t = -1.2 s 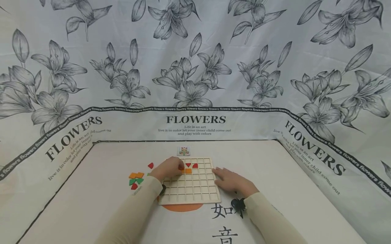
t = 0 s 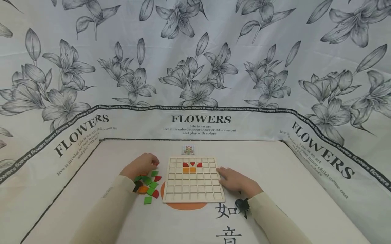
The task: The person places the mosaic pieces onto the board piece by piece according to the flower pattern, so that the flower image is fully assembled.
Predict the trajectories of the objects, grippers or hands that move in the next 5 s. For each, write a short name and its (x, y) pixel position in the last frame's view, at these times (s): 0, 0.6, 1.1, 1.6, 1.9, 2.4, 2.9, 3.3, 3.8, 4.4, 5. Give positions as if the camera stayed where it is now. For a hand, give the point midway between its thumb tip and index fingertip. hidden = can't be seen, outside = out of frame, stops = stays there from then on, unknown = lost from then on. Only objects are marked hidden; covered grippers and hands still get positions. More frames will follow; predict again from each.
orange square tile: (145, 173) (145, 172) (145, 172) (146, 171) (153, 167) (164, 166) (177, 166) (187, 166) (195, 169) (200, 170) (200, 170)
left hand: (165, 166) (153, 172) (152, 174) (154, 171) (162, 169) (173, 168) (185, 167) (195, 169) (203, 170) (206, 170) (206, 170)

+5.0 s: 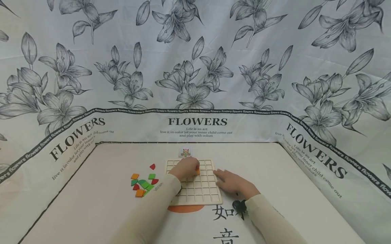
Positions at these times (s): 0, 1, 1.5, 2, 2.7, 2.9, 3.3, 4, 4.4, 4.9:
left hand: (203, 172) (203, 173) (194, 167) (177, 163) (154, 168) (149, 169) (145, 171) (142, 178) stops

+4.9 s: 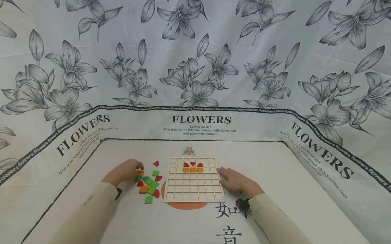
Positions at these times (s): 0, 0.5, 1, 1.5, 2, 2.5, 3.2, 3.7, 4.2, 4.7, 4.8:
orange square tile: (140, 173) (140, 173) (139, 172) (140, 169) (158, 166) (170, 169) (182, 171) (189, 173) (193, 175) stops
left hand: (148, 173) (148, 174) (147, 173) (148, 170) (166, 167) (179, 170) (191, 172) (197, 174) (199, 175) stops

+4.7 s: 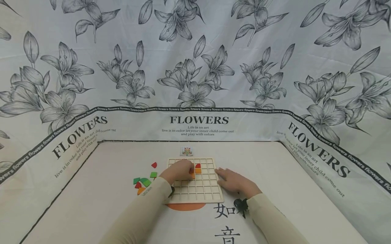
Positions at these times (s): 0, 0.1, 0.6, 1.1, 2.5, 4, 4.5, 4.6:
left hand: (198, 176) (199, 177) (199, 177) (196, 175) (160, 170) (144, 180) stops

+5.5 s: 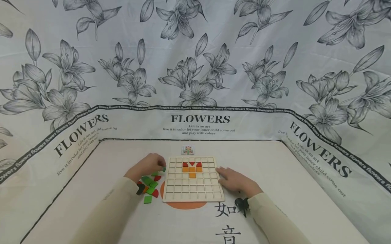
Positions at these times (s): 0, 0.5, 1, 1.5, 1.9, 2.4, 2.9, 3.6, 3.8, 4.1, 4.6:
dark green quarter-circle tile: (163, 169) (177, 170) (183, 173) stops
left hand: (171, 168) (185, 168) (191, 171) (193, 172) (192, 174) (193, 174) (188, 169) (166, 170) (161, 172) (155, 174) (152, 179)

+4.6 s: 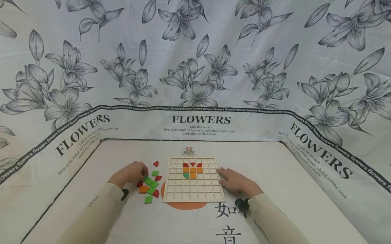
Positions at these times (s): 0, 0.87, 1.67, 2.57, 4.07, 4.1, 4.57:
dark green quarter-circle tile: (145, 178) (146, 178) (153, 173) (173, 173) (201, 174) stops
left hand: (153, 179) (152, 178) (160, 174) (181, 170) (209, 171) stops

